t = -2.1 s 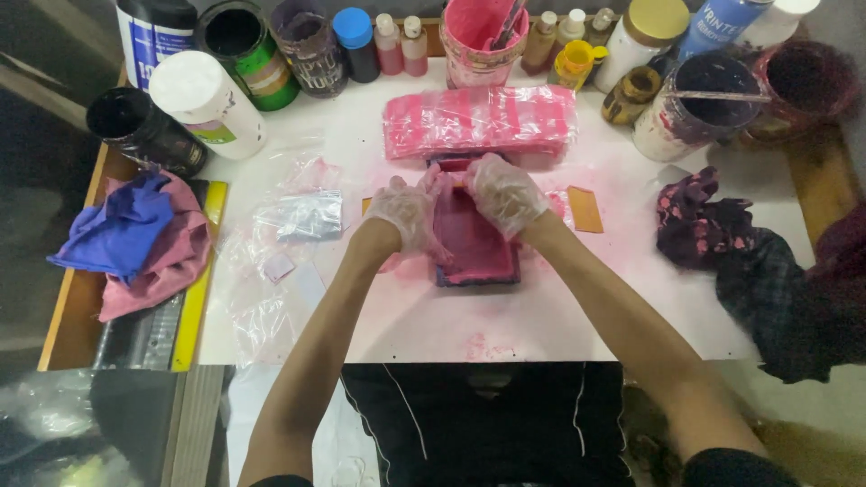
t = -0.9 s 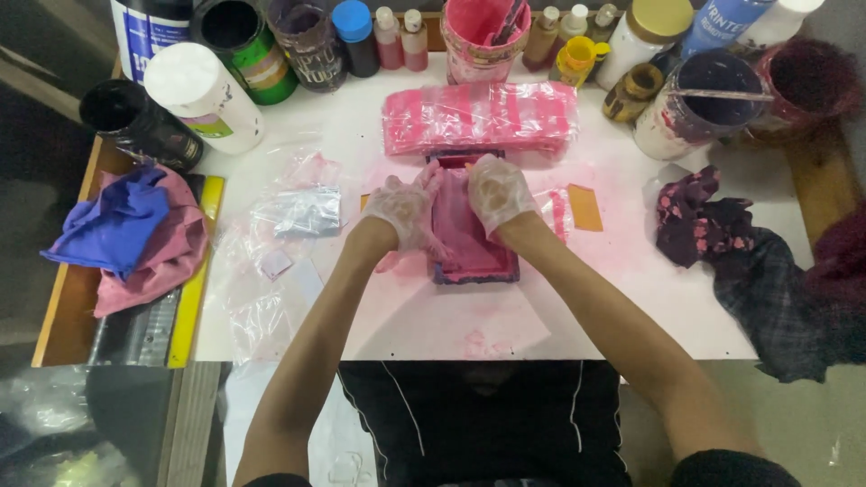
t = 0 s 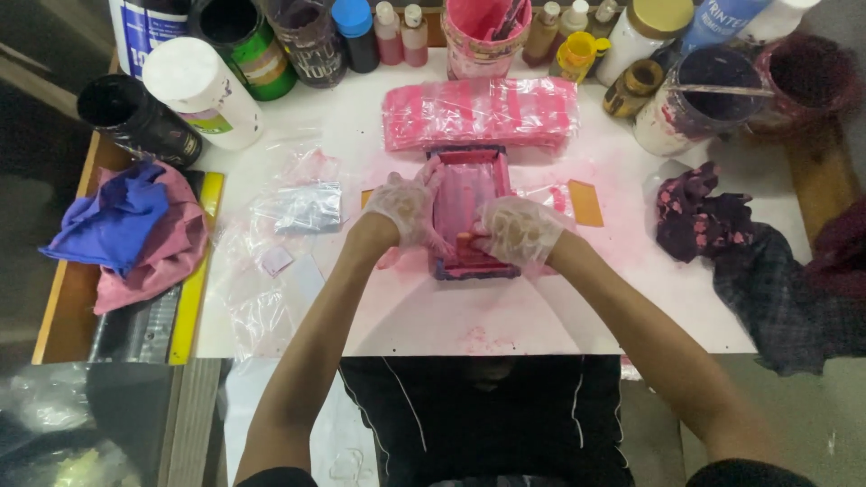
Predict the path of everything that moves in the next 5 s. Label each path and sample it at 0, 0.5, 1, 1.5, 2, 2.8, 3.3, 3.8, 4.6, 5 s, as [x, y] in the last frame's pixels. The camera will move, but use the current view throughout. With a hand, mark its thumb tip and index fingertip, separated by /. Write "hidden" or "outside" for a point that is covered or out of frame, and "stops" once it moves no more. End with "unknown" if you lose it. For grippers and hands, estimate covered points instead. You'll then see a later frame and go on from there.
small orange squeegee: [471, 238] [457, 163] [470, 229] [466, 201] [464, 202] [459, 155] [468, 235] [466, 185] [471, 252] [464, 170]
left hand: [445, 261]/[442, 172] [442, 258]/[442, 170] [441, 256]/[445, 172] [444, 258]/[443, 171] [444, 258]/[445, 170] [431, 197]/[439, 167] [437, 204]/[442, 165] [445, 204]/[438, 152] [440, 199]/[437, 157] [446, 195]/[439, 149]
right hand: [477, 245]/[483, 230] [460, 184]/[466, 172] [468, 235]/[480, 231] [466, 212]/[468, 198] [459, 208]/[468, 208] [464, 166]/[466, 156] [486, 235]/[479, 241] [456, 200]/[471, 205] [481, 254]/[479, 254] [465, 192]/[471, 190]

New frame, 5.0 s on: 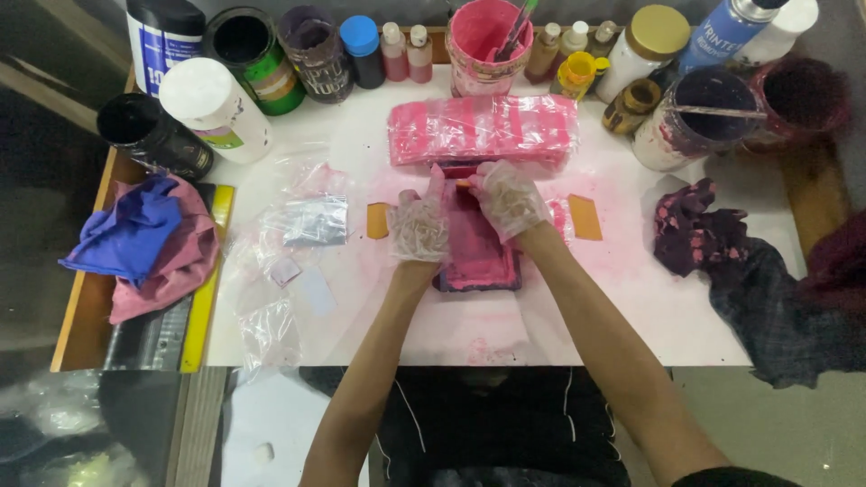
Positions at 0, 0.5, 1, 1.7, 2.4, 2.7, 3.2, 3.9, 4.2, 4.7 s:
small orange squeegee: [467, 183] [475, 260] [462, 177] [474, 246] [472, 231] [475, 269] [464, 193] [474, 265] [472, 231] [470, 204]
right hand: [467, 204]/[473, 202] [488, 269]/[485, 262] [474, 229]/[477, 228] [475, 263]/[476, 251] [474, 239]/[483, 236] [481, 272]/[487, 274] [459, 209]/[463, 198] [485, 271]/[486, 271] [477, 246]/[486, 242] [476, 225]/[482, 222]

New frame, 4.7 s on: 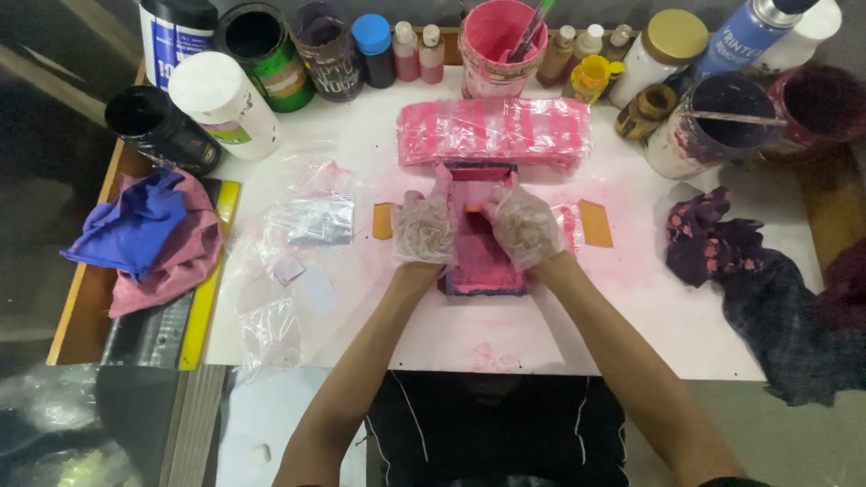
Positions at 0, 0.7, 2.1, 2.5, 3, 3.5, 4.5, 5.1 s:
small orange squeegee: [478, 207] [476, 216] [473, 182] [474, 257] [471, 185] [477, 269] [478, 269] [549, 176]
right hand: [483, 229]/[489, 226] [472, 231]/[485, 230] [464, 222]/[480, 218] [476, 254]/[484, 249] [469, 243]/[479, 228] [479, 267]/[488, 261] [494, 269]/[493, 260] [550, 172]/[558, 171]

